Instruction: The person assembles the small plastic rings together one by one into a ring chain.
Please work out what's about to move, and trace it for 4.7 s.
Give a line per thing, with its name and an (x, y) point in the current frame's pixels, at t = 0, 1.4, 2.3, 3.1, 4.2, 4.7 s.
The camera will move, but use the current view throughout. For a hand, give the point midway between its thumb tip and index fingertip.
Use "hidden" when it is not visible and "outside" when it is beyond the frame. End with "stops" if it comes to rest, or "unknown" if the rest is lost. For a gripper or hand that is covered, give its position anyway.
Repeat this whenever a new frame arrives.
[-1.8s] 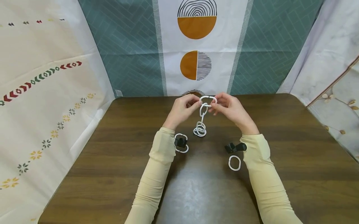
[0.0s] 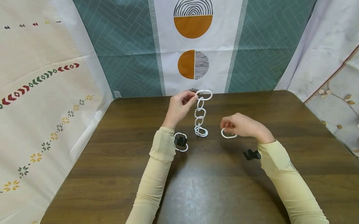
white plastic ring: (229, 133) (214, 87) (209, 88) (206, 90) (199, 92) (198, 94)
right hand: (222, 130) (217, 92) (209, 97) (207, 97) (208, 98) (187, 146)

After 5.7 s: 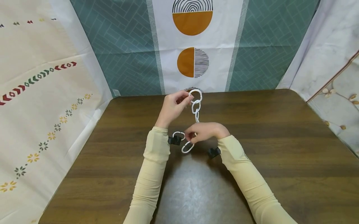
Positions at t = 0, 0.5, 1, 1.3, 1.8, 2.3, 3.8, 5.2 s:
white plastic ring chain: (196, 113) (198, 117) (199, 121) (200, 123) (201, 124) (205, 124) (199, 124) (197, 118)
white plastic ring: (195, 96) (196, 97) (198, 100) (199, 102) (202, 105) (208, 110) (193, 110) (196, 110)
white plastic ring: (188, 146) (201, 129) (208, 113) (211, 109) (210, 107) (213, 98) (196, 101) (195, 101)
white plastic ring: (178, 136) (178, 136) (178, 136) (178, 136) (178, 136) (178, 136) (178, 136) (188, 139)
left hand: (191, 98) (192, 98) (194, 101) (195, 103) (198, 106) (196, 105) (188, 103) (188, 102)
right hand: (190, 142) (202, 124) (208, 107) (210, 103) (210, 99) (214, 90) (203, 107) (191, 143)

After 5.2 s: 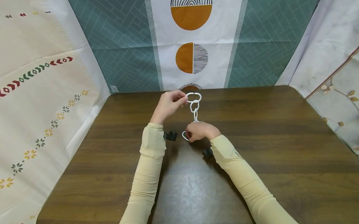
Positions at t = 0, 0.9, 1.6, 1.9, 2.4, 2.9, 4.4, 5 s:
white plastic ring chain: (195, 114) (198, 121) (198, 121) (198, 122) (198, 121) (201, 121) (195, 116) (196, 117)
white plastic ring: (194, 98) (195, 99) (196, 100) (197, 100) (196, 100) (205, 110) hidden hidden
white plastic ring: (187, 136) (201, 97) (202, 92) (202, 92) (205, 96) (208, 100) (177, 81) (175, 89)
left hand: (186, 99) (188, 101) (190, 102) (191, 102) (190, 101) (189, 104) (175, 84) (176, 82)
right hand: (189, 140) (207, 99) (206, 96) (206, 97) (209, 99) (210, 94) (211, 123) (219, 113)

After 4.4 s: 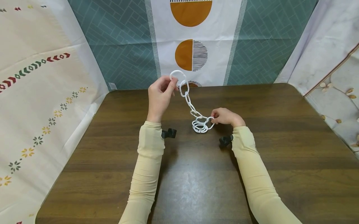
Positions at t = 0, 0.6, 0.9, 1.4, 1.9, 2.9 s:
white plastic ring chain: (195, 113) (196, 115) (204, 111) (200, 118) (182, 128) (203, 125)
white plastic ring: (178, 78) (176, 86) (178, 86) (173, 90) (161, 90) (153, 121)
left hand: (175, 81) (176, 80) (179, 81) (174, 84) (164, 86) (150, 120)
right hand: (211, 121) (219, 111) (230, 100) (217, 106) (222, 121) (257, 123)

